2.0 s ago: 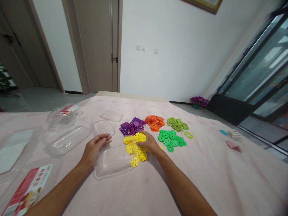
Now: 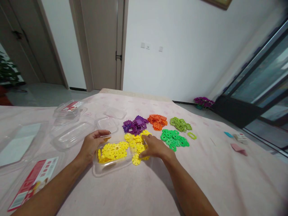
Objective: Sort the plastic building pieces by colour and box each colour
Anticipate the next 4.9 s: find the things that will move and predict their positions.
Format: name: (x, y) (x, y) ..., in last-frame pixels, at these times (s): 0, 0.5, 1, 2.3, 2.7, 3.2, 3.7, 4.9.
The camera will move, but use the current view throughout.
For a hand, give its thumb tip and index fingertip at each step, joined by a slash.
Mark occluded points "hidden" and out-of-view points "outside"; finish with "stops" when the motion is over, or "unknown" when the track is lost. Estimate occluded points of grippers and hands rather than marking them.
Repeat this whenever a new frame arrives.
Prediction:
right hand: (141, 157)/(142, 139) (142, 156)/(142, 142) (136, 151)/(139, 138) (143, 129)/(142, 128) (142, 136)/(143, 138) (135, 145)/(135, 138) (134, 152)/(135, 138) (132, 137)/(133, 129)

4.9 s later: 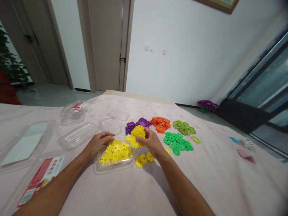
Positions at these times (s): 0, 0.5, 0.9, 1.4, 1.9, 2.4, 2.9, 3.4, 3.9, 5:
yellow plastic building pieces: (118, 152) (118, 151) (122, 149) (116, 153) (111, 151) stops
left hand: (114, 137)/(114, 136) (117, 141)/(119, 140) (122, 158)/(121, 160) (111, 141)/(115, 139) (107, 138)/(110, 137) (114, 138)/(114, 136) stops
right hand: (136, 139)/(137, 131) (141, 138)/(137, 134) (135, 146)/(130, 140) (141, 145)/(136, 145) (133, 143)/(136, 141) (135, 142)/(135, 140) (138, 137)/(138, 130) (165, 160)/(159, 149) (159, 160)/(157, 154) (136, 171)/(135, 157)

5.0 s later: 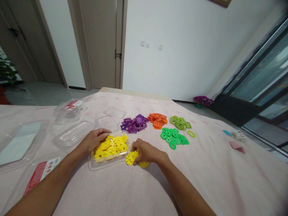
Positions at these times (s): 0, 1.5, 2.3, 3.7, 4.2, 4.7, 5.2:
clear plastic box: (109, 152) (112, 152) (112, 152) (111, 151) (119, 148) (120, 147) (121, 149)
clear lid with red and white label: (41, 174) (41, 174) (41, 174) (41, 174) (29, 184) (73, 160) (117, 136)
yellow plastic building pieces: (111, 148) (113, 146) (112, 146) (112, 145) (119, 143) (120, 143) (122, 147)
left hand: (111, 135)/(111, 134) (111, 131)/(112, 133) (90, 140)/(83, 145) (104, 140)/(107, 138) (48, 168)/(53, 157) unknown
right hand: (134, 166)/(133, 153) (126, 130)/(124, 127) (131, 168)/(130, 157) (120, 147)/(122, 141) (131, 136)/(129, 138) (134, 135)/(132, 135) (136, 131)/(136, 122)

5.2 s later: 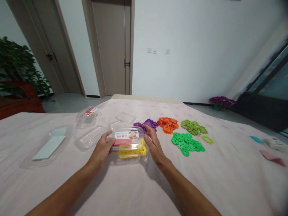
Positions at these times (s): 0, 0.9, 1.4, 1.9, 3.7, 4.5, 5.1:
clear lid with red and white label: (126, 139) (132, 143) (132, 142) (131, 144) (131, 145) (133, 127) (130, 147)
left hand: (117, 137)/(113, 130) (123, 136)/(123, 133) (123, 136)/(123, 132) (123, 138)/(122, 135) (124, 138)/(121, 133) unknown
right hand: (145, 135)/(144, 126) (141, 138)/(137, 132) (142, 136)/(139, 131) (141, 141)/(138, 133) (144, 138)/(142, 135) (139, 135)/(145, 132) (146, 132)/(141, 127)

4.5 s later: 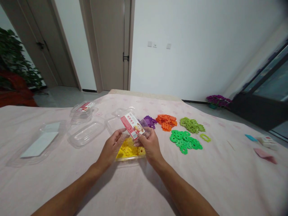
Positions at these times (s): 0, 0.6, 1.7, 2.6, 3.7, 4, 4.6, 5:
clear plastic box: (130, 154) (130, 154) (129, 156) (129, 157) (129, 152) (129, 155) (138, 157) (134, 155)
clear lid with red and white label: (132, 125) (128, 148) (129, 144) (130, 146) (128, 143) (129, 147) (149, 144) (160, 146)
yellow plastic building pieces: (130, 151) (130, 151) (129, 153) (129, 154) (130, 150) (129, 152) (138, 152) (134, 151)
right hand: (138, 133)/(144, 129) (146, 130)/(140, 125) (142, 137)/(139, 132) (143, 137)/(139, 133) unknown

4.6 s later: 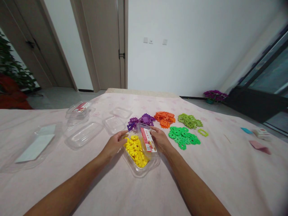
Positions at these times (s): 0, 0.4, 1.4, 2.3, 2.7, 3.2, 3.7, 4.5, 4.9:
clear plastic box: (137, 156) (133, 154) (129, 152) (129, 153) (130, 152) (129, 153) (130, 153) (130, 157) (131, 155)
clear lid with red and white label: (148, 142) (159, 144) (155, 146) (157, 146) (159, 146) (141, 152) (131, 149) (131, 148) (131, 146)
yellow plastic building pieces: (136, 151) (132, 149) (129, 148) (130, 149) (130, 148) (127, 148) (128, 151) (130, 154) (130, 153)
left hand: (127, 140)/(127, 132) (121, 142)/(119, 130) (117, 146)/(119, 133) (116, 135)/(117, 131) (121, 136)/(120, 133) (118, 133)/(121, 132) (121, 135)/(122, 132) (121, 136)/(124, 133) (118, 135)/(123, 133)
right hand: (149, 131)/(149, 127) (155, 127)/(155, 128) (152, 130)/(149, 133) (155, 129)/(152, 125) (154, 129)/(150, 128) (139, 134)/(137, 134) (128, 132)/(128, 135) (138, 135)/(138, 141) (135, 132)/(137, 141)

